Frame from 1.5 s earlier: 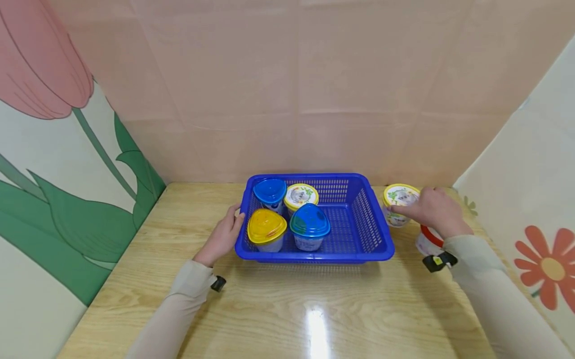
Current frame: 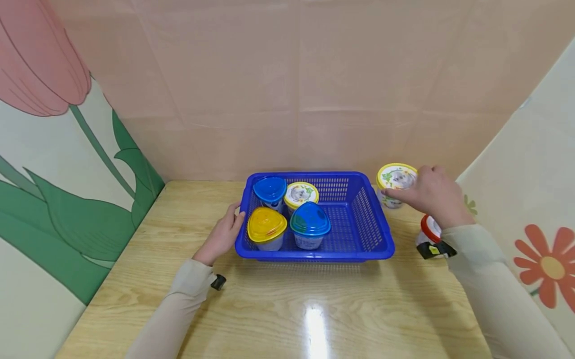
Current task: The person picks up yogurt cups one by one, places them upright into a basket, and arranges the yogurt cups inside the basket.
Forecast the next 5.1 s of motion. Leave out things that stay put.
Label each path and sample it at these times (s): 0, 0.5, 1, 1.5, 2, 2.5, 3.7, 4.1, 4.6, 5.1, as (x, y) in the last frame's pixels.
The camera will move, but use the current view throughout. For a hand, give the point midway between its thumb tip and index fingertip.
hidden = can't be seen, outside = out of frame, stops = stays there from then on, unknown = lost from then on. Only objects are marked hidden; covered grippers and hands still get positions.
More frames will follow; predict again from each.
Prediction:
yogurt cup with yellow-rimmed koala lid: (395, 183) (393, 175) (379, 172) (362, 177) (351, 181) (345, 184) (339, 196) stops
right hand: (412, 188) (411, 180) (396, 177) (378, 179) (368, 184) (361, 187) (354, 197) (352, 199) stops

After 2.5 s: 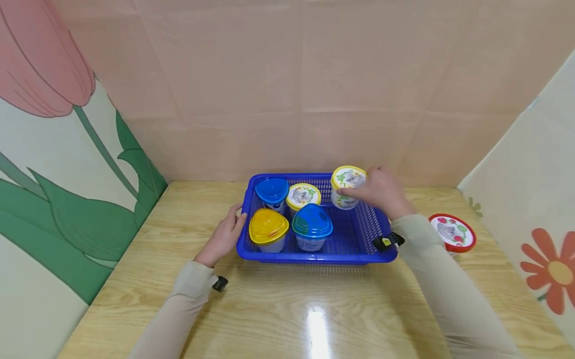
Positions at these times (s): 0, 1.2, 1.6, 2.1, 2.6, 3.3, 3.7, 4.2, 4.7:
yogurt cup with yellow-rimmed koala lid: (348, 185) (341, 197) (339, 199) stops
right hand: (364, 189) (357, 198) (354, 201) (352, 204) (353, 205) (352, 204) (359, 203) (373, 189) (400, 191)

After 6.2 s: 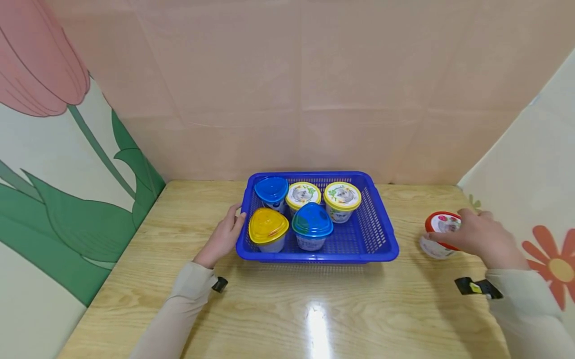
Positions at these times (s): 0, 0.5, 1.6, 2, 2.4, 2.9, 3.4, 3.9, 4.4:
yogurt cup with red-rimmed koala lid: (442, 234) (442, 235) (443, 231) (438, 221) (433, 216) (431, 205) (412, 199) (388, 204) (375, 206)
right hand: (458, 227) (463, 233) (467, 234) (460, 226) (455, 220) (453, 211) (430, 202) (406, 205) (391, 207)

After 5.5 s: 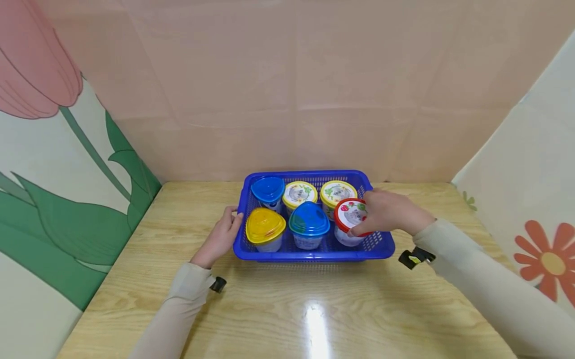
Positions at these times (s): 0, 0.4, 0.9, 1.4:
right hand: (367, 222) (362, 228) stops

